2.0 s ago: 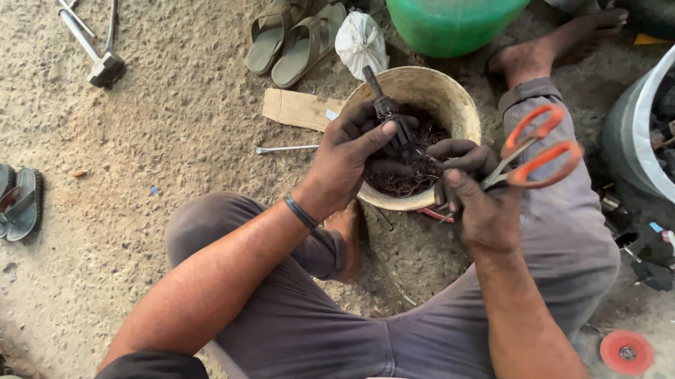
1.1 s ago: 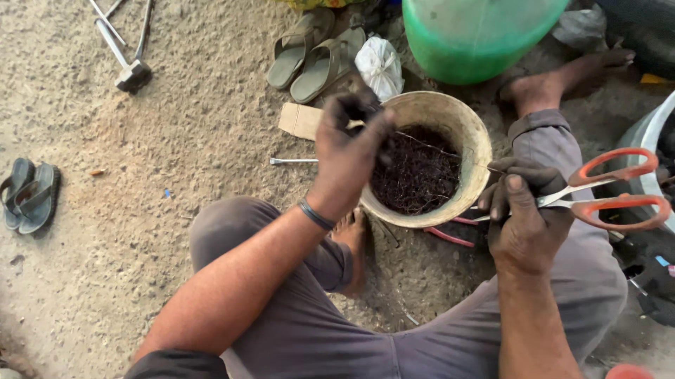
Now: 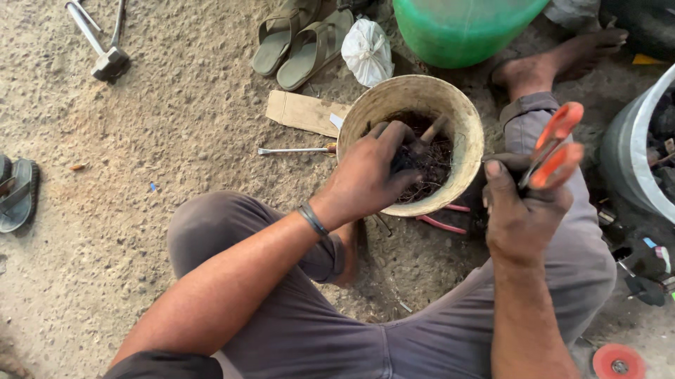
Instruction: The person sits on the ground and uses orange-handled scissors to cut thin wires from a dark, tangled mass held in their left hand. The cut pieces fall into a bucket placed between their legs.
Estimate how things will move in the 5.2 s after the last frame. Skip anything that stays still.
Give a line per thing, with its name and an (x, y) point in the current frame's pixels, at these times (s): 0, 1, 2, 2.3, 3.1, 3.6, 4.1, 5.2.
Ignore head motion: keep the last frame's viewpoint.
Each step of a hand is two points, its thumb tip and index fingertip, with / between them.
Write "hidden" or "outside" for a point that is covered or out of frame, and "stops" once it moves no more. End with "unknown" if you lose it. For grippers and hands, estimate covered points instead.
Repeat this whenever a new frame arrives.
orange-handled scissors: (543, 163) (509, 151) (479, 154) (519, 163) (503, 164) (457, 149) (483, 166) (517, 195)
dark motor armature wound with wire: (411, 155) (344, 98) (399, 147) (411, 168) (395, 150) (398, 141) (418, 170) (371, 136)
left hand: (412, 176)/(402, 141) (351, 95)/(338, 81) (409, 166)/(410, 135) (411, 196)/(404, 163) (402, 171)/(396, 136) (410, 170)/(414, 137) (424, 203)/(413, 167) (400, 129)/(395, 134)
right hand: (487, 166)/(492, 167) (471, 161)/(473, 161) (442, 168)/(442, 168) (465, 173)/(473, 169) (462, 176)/(459, 162) (437, 183)/(438, 172) (449, 178)/(450, 173) (454, 183)/(460, 182)

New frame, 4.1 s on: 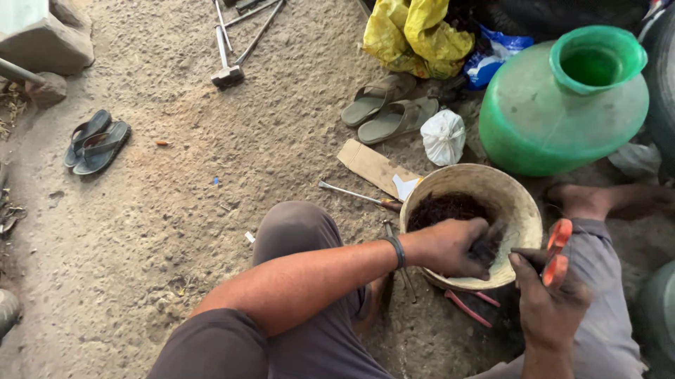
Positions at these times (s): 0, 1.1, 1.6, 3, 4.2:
orange-handled scissors: (554, 259) (584, 296) (620, 272) (583, 277) (538, 259)
dark motor armature wound with wire: (486, 242) (459, 197) (469, 190) (495, 227) (459, 186)
left hand: (485, 273)/(481, 238) (491, 200)/(479, 204) (484, 194)/(486, 195) (501, 238)/(506, 227) (468, 174)/(468, 178)
right hand: (516, 259)/(518, 255) (523, 265)/(528, 266) (549, 259)/(569, 241) (531, 259)/(545, 262) (493, 256)/(501, 247)

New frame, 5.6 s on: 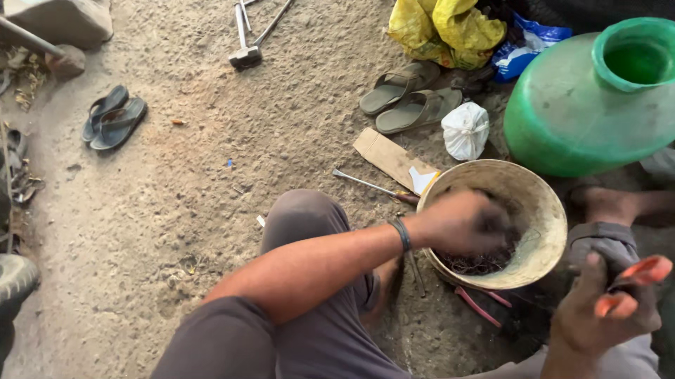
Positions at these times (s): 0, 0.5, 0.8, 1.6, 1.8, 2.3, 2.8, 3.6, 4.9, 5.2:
orange-handled scissors: (624, 287) (550, 283) (493, 276) (570, 266) (567, 291) (509, 277) (547, 278) (554, 273) (618, 296) (595, 269)
dark motor armature wound with wire: (491, 219) (478, 211) (489, 180) (496, 232) (483, 197) (499, 202) (499, 217) (518, 240) (497, 204) (500, 206)
left hand: (501, 244)/(513, 231) (483, 228)/(488, 212) (513, 181)/(521, 174) (499, 253)/(511, 246) (503, 189)/(515, 176) (497, 220)/(517, 196) (492, 233)/(509, 210) (503, 262)/(523, 246) (505, 228)/(515, 187) (500, 228)/(505, 189)
right hand: (579, 257)/(598, 269) (529, 257)/(536, 257) (487, 270)/(496, 263) (533, 246)/(540, 253) (528, 256)/(524, 265) (495, 263)/(506, 252) (525, 253)/(535, 266) (516, 250)/(523, 244) (542, 252)/(543, 244) (520, 249)/(522, 239)

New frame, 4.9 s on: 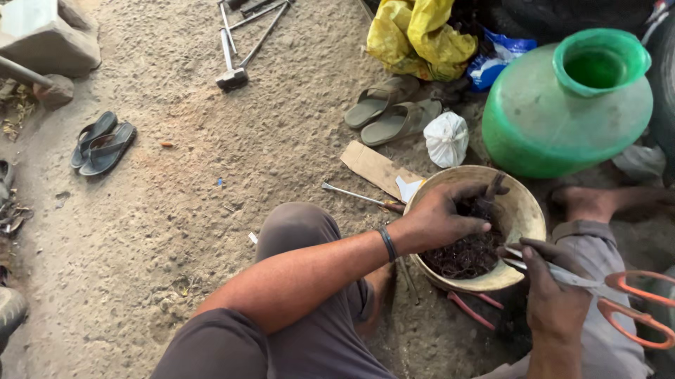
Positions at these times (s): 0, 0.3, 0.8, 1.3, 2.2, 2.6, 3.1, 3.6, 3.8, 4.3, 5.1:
orange-handled scissors: (601, 292) (579, 266) (584, 278) (574, 285) (595, 295) (595, 295) (578, 279) (572, 252) (565, 250) (587, 261) (627, 277)
dark motor armature wound with wire: (481, 206) (485, 209) (486, 211) (499, 208) (505, 220) (506, 226) (501, 224) (496, 235) (494, 234) (482, 230) (480, 213)
left hand: (490, 229)/(498, 190) (485, 230)/(489, 192) (487, 233)/(493, 195) (492, 229)/(499, 187) (503, 252)/(517, 208) (501, 255)/(516, 212) (495, 258)/(502, 215) (505, 265)/(494, 217) (504, 266)/(489, 219) (491, 228)/(499, 219) (486, 208)/(493, 199)
right hand: (527, 252)/(529, 244) (506, 250)/(508, 240) (508, 255)/(510, 243) (520, 248)/(521, 236) (526, 253)/(533, 247) (532, 254)/(539, 250) (522, 254)/(517, 250) (530, 254)/(527, 246) (511, 252)/(514, 249) (552, 251)/(543, 247) (615, 249)/(605, 264)

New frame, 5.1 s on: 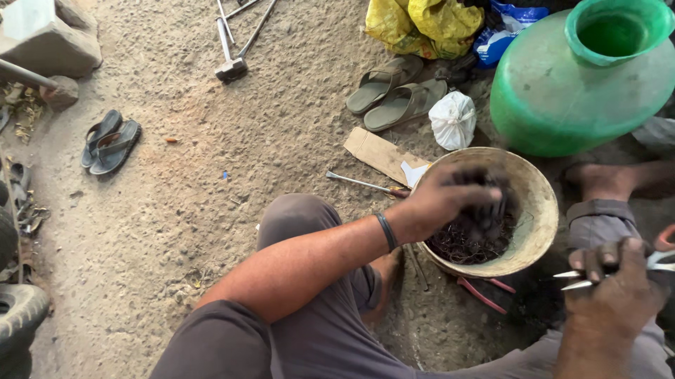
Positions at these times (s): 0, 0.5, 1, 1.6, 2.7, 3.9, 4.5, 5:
orange-handled scissors: (646, 261) (533, 221) (587, 241) (637, 257) (612, 263) (596, 264) (586, 235) (593, 241)
dark motor armature wound with wire: (486, 200) (486, 205) (499, 207) (504, 209) (469, 173) (495, 223) (474, 181) (497, 215)
left hand: (493, 194)/(500, 184) (490, 225)/(488, 205) (480, 222)/(483, 189) (508, 229)/(514, 189) (477, 162)/(476, 156) (498, 248)/(488, 214) (489, 197)/(476, 177) (503, 241)/(498, 219)
right hand: (633, 232)/(621, 248) (514, 244)/(516, 240) (538, 236)/(547, 238) (570, 246)/(591, 248) (549, 257)/(562, 263) (545, 246)/(551, 254) (565, 237)/(580, 236) (546, 241)/(556, 245)

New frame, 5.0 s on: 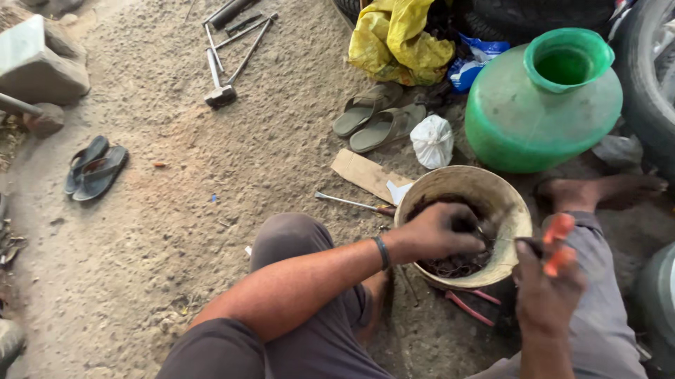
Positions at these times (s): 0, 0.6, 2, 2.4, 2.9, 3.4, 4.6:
orange-handled scissors: (556, 248) (531, 249) (513, 274) (541, 253) (605, 268) (614, 271) (576, 272)
dark motor armature wound with wire: (471, 227) (438, 165) (447, 188) (447, 200) (433, 177) (407, 174) (442, 208)
left hand: (478, 251)/(473, 232) (455, 171)/(443, 165) (458, 195)/(447, 184) (450, 198)/(449, 190) (463, 192)/(449, 184) (418, 190)/(426, 160) (449, 218)/(446, 201)
right hand: (516, 250)/(525, 254) (503, 247)/(508, 241) (486, 257)/(497, 257) (518, 245)/(525, 239) (574, 251)/(611, 261) (583, 253)/(620, 263) (548, 257)/(551, 262)

